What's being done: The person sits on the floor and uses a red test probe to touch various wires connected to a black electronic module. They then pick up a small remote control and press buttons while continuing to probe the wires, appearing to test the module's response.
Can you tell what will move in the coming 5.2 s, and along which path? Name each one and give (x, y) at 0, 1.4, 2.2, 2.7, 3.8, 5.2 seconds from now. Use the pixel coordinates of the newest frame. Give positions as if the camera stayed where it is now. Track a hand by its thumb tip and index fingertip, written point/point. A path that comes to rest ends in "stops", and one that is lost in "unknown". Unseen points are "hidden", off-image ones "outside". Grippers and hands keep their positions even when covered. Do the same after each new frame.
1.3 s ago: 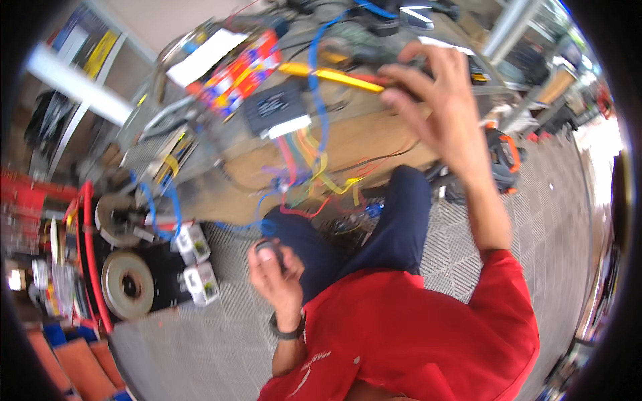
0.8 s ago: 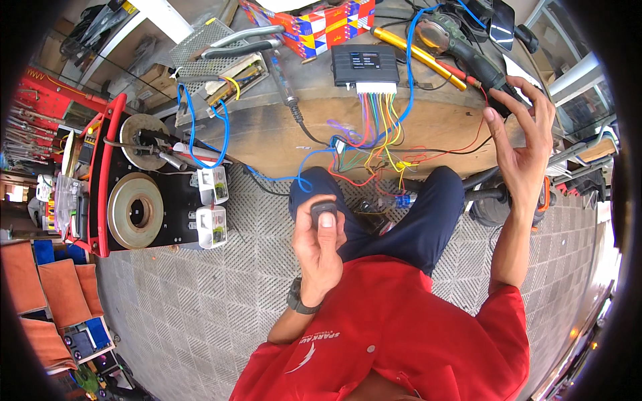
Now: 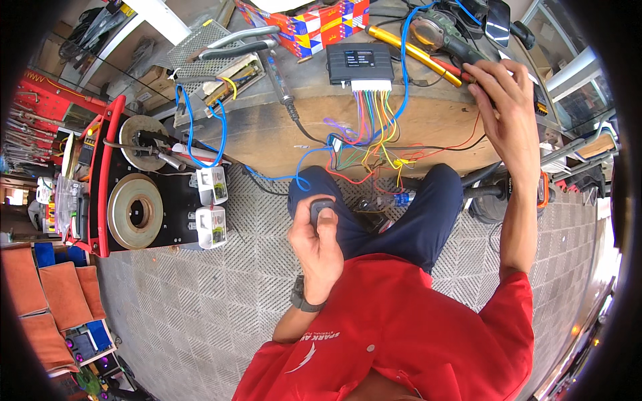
small black remote key fob: (322, 212) (321, 210) (320, 212) (360, 209) (395, 227) (389, 229)
red test probe: (453, 70) (461, 72) (464, 76) stops
left hand: (326, 209)/(330, 202) (329, 217)/(324, 192) (327, 220)/(309, 189) (367, 223)/(333, 182) (327, 79)/(347, 46) (329, 79)/(346, 49)
right hand: (477, 90)/(472, 68) (476, 99)/(473, 77) (409, 102)/(404, 79) (369, 209)/(360, 200) (404, 219)/(390, 217) (396, 223)/(382, 222)

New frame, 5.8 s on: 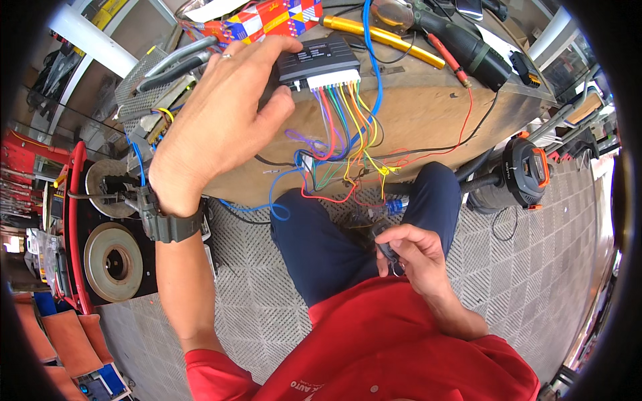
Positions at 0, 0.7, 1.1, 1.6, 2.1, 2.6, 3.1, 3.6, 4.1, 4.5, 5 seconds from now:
small black remote key fob: (387, 246) (394, 239) (394, 237) (390, 239) (391, 232) (388, 227) (387, 217) (384, 224) (381, 220) (384, 217) (391, 219)
black electronic module with colored wires: (318, 62) (316, 64) (314, 67) (315, 69) (288, 73) (322, 69) (321, 65) (319, 64) (313, 65) (309, 65) (299, 69)
left hand: (273, 92)/(293, 45) (276, 91)/(292, 45) (279, 100)/(285, 53) (268, 99)/(282, 58) (251, 102)/(265, 53) (276, 98)/(289, 72) (281, 96)/(293, 60) (278, 89)/(291, 55) (267, 87)/(289, 51) (255, 86)/(281, 49) (238, 88)/(272, 52)
right hand: (394, 240)/(376, 241) (399, 231)/(383, 232) (398, 227)/(383, 227) (391, 223)/(375, 219) (395, 218)/(379, 214) (392, 227)/(381, 200) (391, 225)/(384, 187) (386, 238)/(382, 195) (384, 237)/(379, 193) (385, 233)/(384, 185) (393, 228)/(384, 196)

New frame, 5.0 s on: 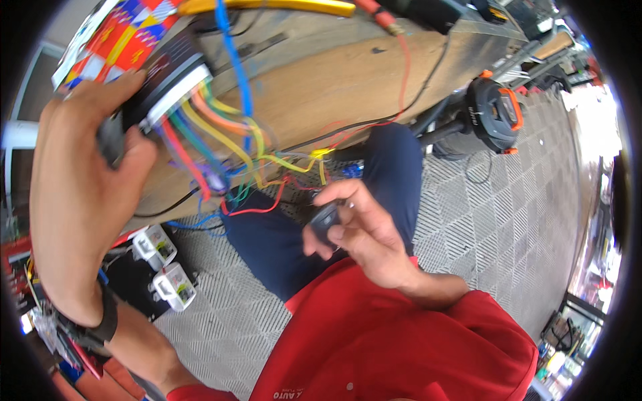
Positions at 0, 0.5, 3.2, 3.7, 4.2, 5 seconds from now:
small black remote key fob: (326, 225) (277, 281) (355, 293) (385, 249) (385, 227) (378, 233)
black electronic module with colored wires: (164, 85) (139, 118) (121, 256) (121, 270) (121, 282) (174, 252)
left hand: (110, 139)/(124, 84) (96, 159)/(114, 95) (152, 346)/(36, 288) unknown
right hand: (331, 234)/(310, 201) (280, 295)/(254, 285) (360, 298)/(344, 304) (388, 259)/(368, 254) (390, 239)/(369, 201) (383, 247)/(362, 216)

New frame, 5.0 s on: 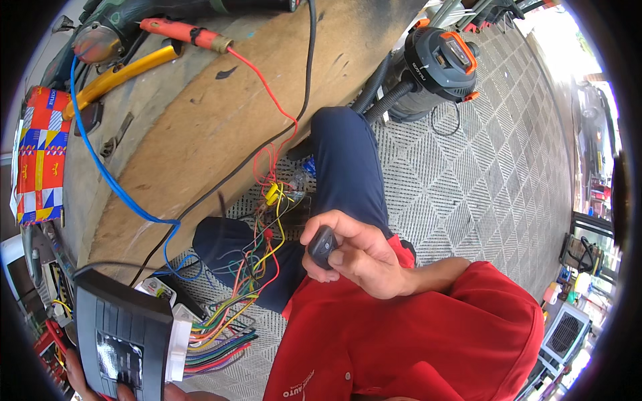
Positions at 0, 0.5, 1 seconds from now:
black electronic module with colored wires: (125, 339) (144, 353) (144, 351)
left hand: (165, 388)/(110, 379) (169, 400)/(123, 398) outside/(124, 399)

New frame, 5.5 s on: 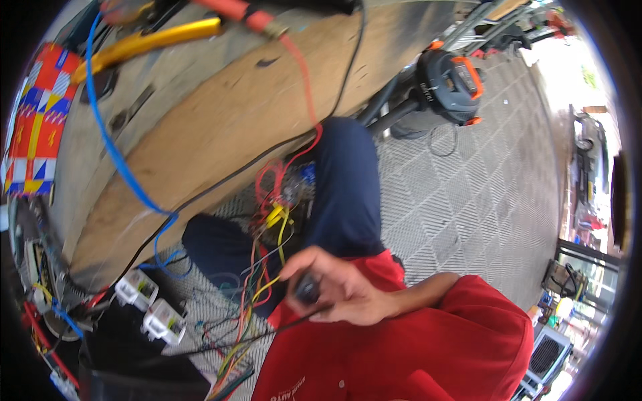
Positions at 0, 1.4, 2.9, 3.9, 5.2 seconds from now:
small black remote key fob: (306, 289) (294, 248) (288, 225) (287, 189) (286, 205)
black electronic module with colored wires: (140, 373) (79, 295) (68, 183) (71, 153) (67, 171)
left hand: outside (112, 332)/(65, 298) (79, 242)/(56, 190) (79, 218)/(73, 210) unknown
right hand: (308, 317)/(284, 275) (273, 253)/(257, 214) (262, 239)/(266, 157) (259, 195)/(246, 168) (261, 213)/(251, 192)

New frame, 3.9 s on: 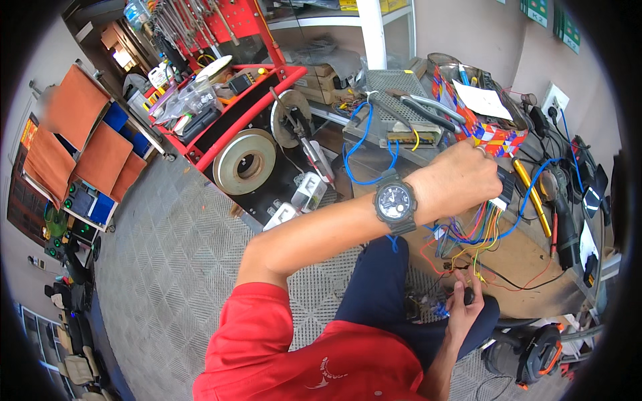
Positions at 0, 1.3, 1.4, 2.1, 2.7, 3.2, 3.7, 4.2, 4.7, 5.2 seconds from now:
small black remote key fob: (467, 296) (456, 300) (456, 299) (458, 303) (460, 302) (458, 301) (457, 300) (454, 304) (441, 307) (433, 330)
black electronic module with colored wires: (504, 186) (492, 181) stops
clear plastic bag of parts: (181, 103) (150, 86) (147, 85) (144, 64) (149, 54) (150, 51) (139, 59) (145, 62) hidden hidden
left hand: (471, 189)/(472, 183) (132, 70)/(131, 76) (129, 69)/(128, 74) (122, 31)/(120, 37) (127, 21)/(125, 28) (124, 23)/(123, 30) (113, 32)/(114, 38) (135, 55)/(130, 56) (314, 73)/(320, 47) (463, 177)/(491, 157)
right hand: (460, 282)/(469, 267) (446, 288)/(453, 276) (445, 287)/(452, 275) (447, 291)/(454, 277) (449, 290)/(455, 278) (448, 288)/(452, 277) (445, 287)/(449, 275) (442, 290)/(447, 279) (433, 304)/(442, 288) (428, 337)/(440, 316)

